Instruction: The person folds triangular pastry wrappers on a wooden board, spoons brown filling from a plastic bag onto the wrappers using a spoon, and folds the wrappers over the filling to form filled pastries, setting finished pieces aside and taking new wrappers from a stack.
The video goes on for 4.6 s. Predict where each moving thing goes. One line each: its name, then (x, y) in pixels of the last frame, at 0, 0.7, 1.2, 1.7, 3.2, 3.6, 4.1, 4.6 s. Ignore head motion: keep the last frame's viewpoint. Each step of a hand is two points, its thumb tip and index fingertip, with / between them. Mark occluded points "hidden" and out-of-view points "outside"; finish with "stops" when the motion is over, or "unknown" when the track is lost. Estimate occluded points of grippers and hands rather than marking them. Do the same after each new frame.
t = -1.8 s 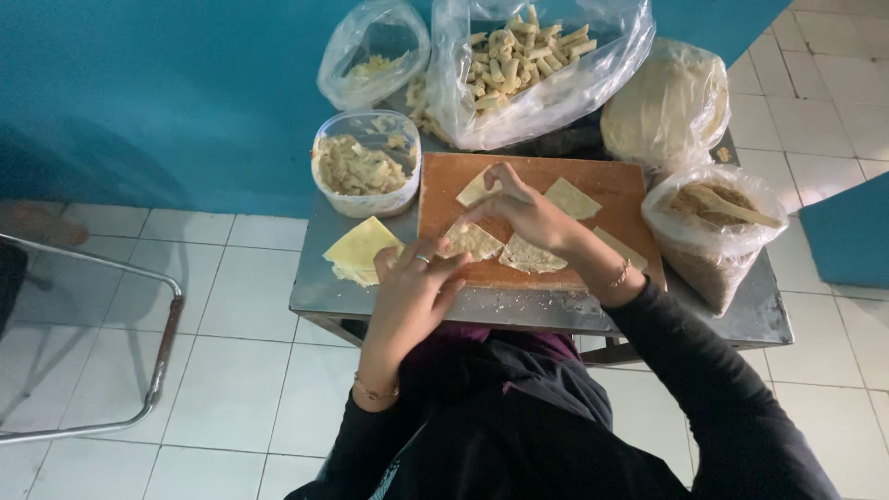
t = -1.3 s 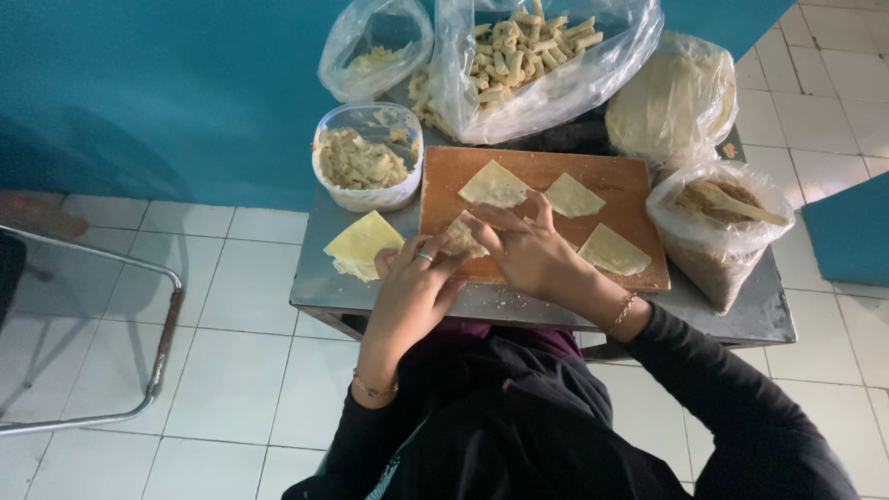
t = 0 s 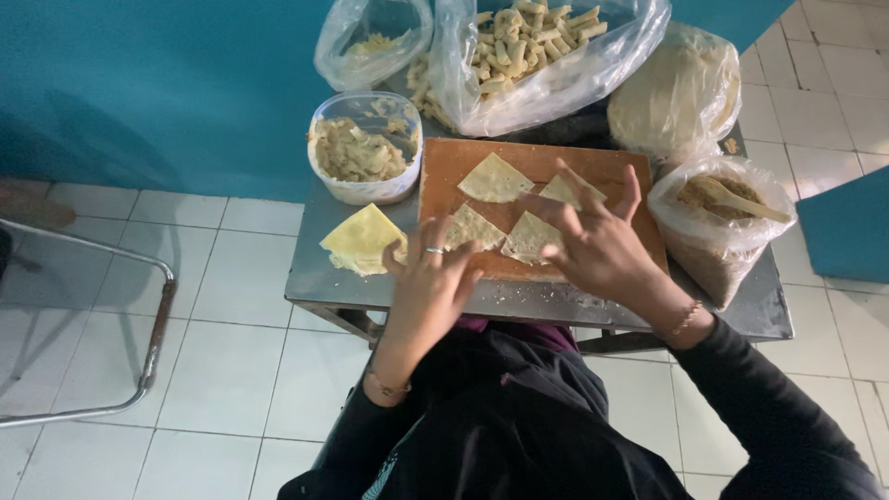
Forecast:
left hand: (480, 275)/(475, 245) (525, 280)/(531, 261) (521, 281)/(528, 263) (521, 281)/(528, 262) (585, 301)/(595, 262) (585, 298)/(599, 259) stops
right hand: (537, 252)/(531, 201) (559, 263)/(546, 223) (523, 289)/(521, 239) (521, 289)/(538, 240) (598, 295)/(596, 245) (600, 282)/(613, 230) (578, 214)/(568, 171) (582, 208)/(569, 167)

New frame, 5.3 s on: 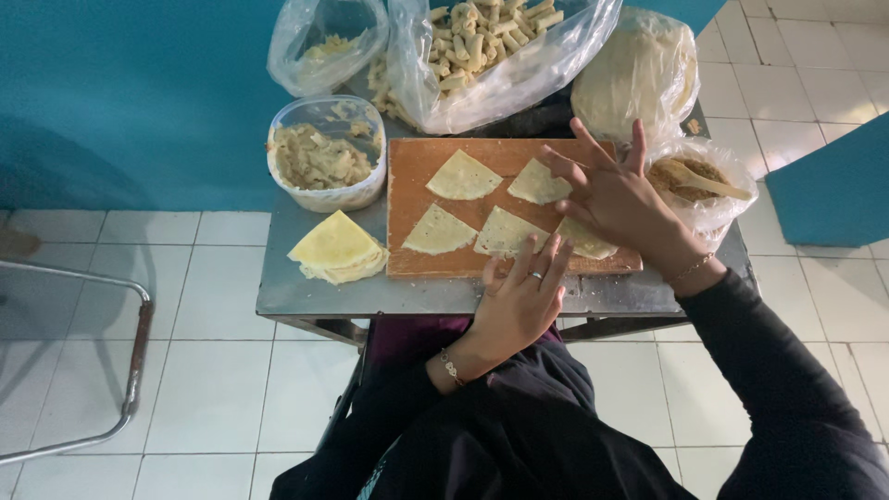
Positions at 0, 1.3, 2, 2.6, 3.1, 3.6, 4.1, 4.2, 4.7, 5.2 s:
left hand: (559, 286)/(566, 242) (502, 287)/(511, 270) (506, 289)/(515, 269) (507, 287)/(516, 271) (504, 288)/(513, 271) (500, 293)/(511, 285) (503, 299)/(510, 284) (501, 297)/(511, 285) (487, 267)/(500, 240) (205, 114)/(236, 94)
right hand: (552, 206)/(544, 160) (490, 175)/(471, 149) (493, 177)/(477, 151) (493, 175)/(490, 145) (472, 233)/(480, 198) (455, 243)/(450, 201) (479, 225)/(470, 181) (482, 225)/(477, 188) (553, 209)/(535, 180) (743, 236)/(727, 183)

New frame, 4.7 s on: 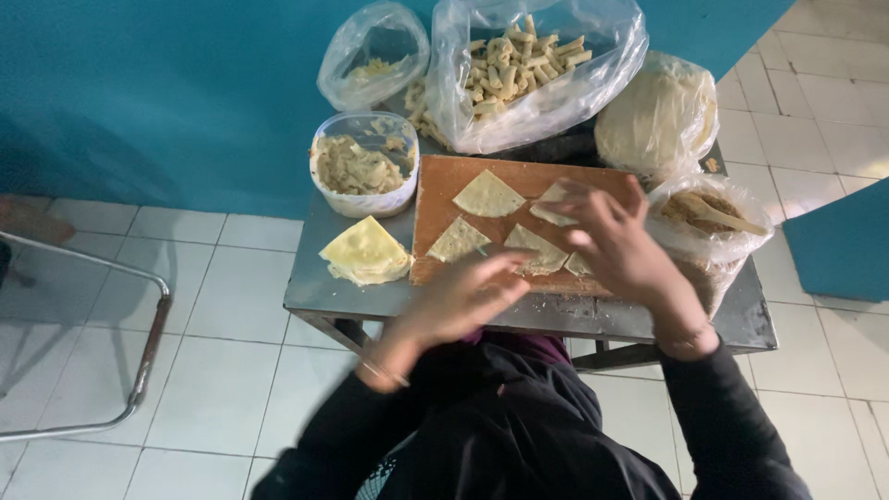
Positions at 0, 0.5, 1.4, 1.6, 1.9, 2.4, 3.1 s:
left hand: (502, 283)/(516, 259) (261, 126)/(287, 110) (491, 61)/(534, 43) (138, 58)/(145, 59) (155, 162)/(163, 193) (549, 339)/(582, 318) (471, 280)/(487, 266)
right hand: (568, 234)/(552, 206) (742, 268)/(730, 220) (791, 119)/(767, 88) (868, 271)/outside (789, 272)/(816, 258) (630, 169)/(635, 149) (751, 216)/(753, 218)

